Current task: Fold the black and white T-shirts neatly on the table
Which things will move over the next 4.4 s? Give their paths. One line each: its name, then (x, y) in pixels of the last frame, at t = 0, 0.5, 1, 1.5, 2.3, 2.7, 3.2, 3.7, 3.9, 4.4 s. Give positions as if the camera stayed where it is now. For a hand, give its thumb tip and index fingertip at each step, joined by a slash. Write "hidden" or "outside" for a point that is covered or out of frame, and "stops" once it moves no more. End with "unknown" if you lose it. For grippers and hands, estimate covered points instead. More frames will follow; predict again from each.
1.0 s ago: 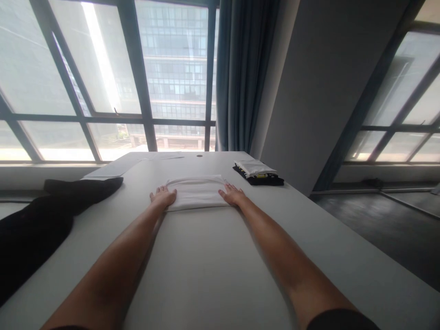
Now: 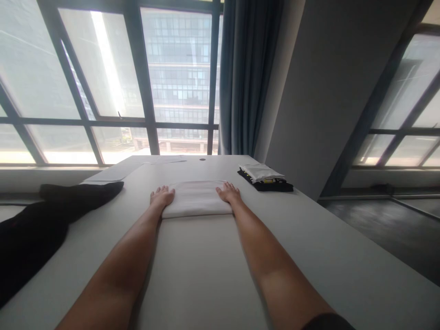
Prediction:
white T-shirt: (197, 199) (205, 206) (231, 215) (287, 222) (317, 224) stops
black T-shirt with pink lettering: (40, 229) (40, 229) (40, 229) (40, 229) (40, 229) (40, 229) (19, 237) (139, 215) (156, 215) (168, 200)
left hand: (173, 189)/(167, 187) (165, 202)/(166, 199) (163, 207)/(164, 202) (164, 207)/(165, 202) (165, 207)/(164, 202) (166, 208)/(165, 202) (96, 206)/(89, 203) (164, 191)/(162, 187) (181, 196)/(177, 194) (170, 160)/(161, 163)
right hand: (217, 187)/(224, 183) (228, 197)/(234, 194) (258, 214)/(263, 210) (272, 212)/(278, 206) (266, 200)/(273, 199) (257, 202)/(266, 194) (241, 200)/(243, 198) (218, 200)/(218, 190) (214, 200)/(213, 193) (226, 198)/(223, 188)

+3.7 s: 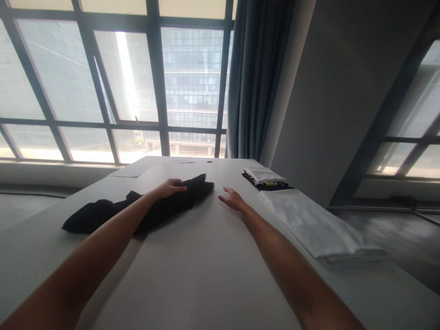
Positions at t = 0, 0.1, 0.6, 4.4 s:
black T-shirt with pink lettering: (151, 209) (166, 210) (178, 196) (188, 210)
left hand: (176, 186)/(174, 183) (190, 191)/(187, 190) (183, 159)/(175, 162) (140, 199)/(141, 193)

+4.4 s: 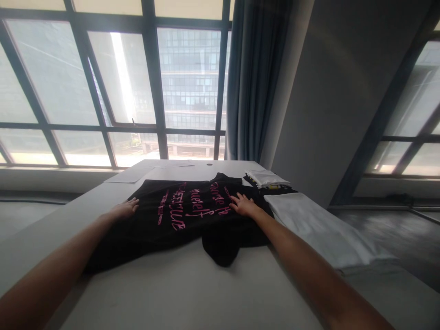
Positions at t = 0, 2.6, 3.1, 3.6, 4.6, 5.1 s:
black T-shirt with pink lettering: (189, 216) (185, 237) (188, 239) (188, 246) (189, 256) (189, 253)
right hand: (230, 205)/(231, 196) (271, 237)/(277, 234) (242, 187)/(244, 188) (241, 185)/(244, 182) (242, 212)/(243, 204) (256, 201)/(255, 199)

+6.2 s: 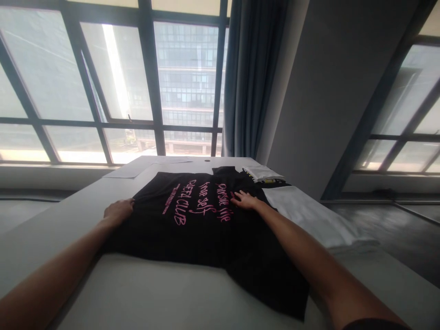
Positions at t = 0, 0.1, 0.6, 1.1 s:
left hand: (134, 203)/(135, 201) (130, 205)/(131, 203) (118, 214)/(118, 207) (111, 234)/(109, 226)
right hand: (228, 199)/(234, 192) (230, 199)/(235, 193) (247, 211)/(244, 204) (270, 225)/(266, 222)

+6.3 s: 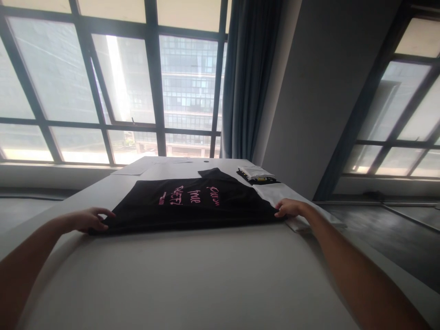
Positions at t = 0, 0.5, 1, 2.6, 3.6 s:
left hand: (107, 226)/(112, 218) (123, 208)/(117, 203) (136, 207)/(138, 205) (217, 201)/(217, 196) (139, 201)/(135, 199)
right hand: (275, 217)/(276, 212) (263, 208)/(270, 208) (245, 199)/(241, 192) (244, 200)/(247, 196) (244, 193)/(246, 190)

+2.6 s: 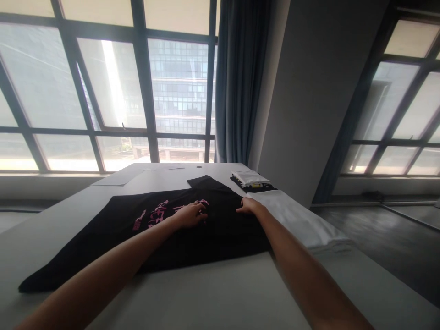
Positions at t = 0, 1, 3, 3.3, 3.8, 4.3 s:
left hand: (205, 216)/(205, 209) (114, 219)/(111, 215) (104, 197)/(111, 194) (96, 219)/(106, 215) (94, 218)/(102, 213) (95, 217)/(100, 215)
right hand: (236, 212)/(240, 206) (237, 203)/(239, 200) (221, 180)/(220, 177) (239, 198)/(241, 197) (230, 191)/(229, 186) (231, 204)/(239, 206)

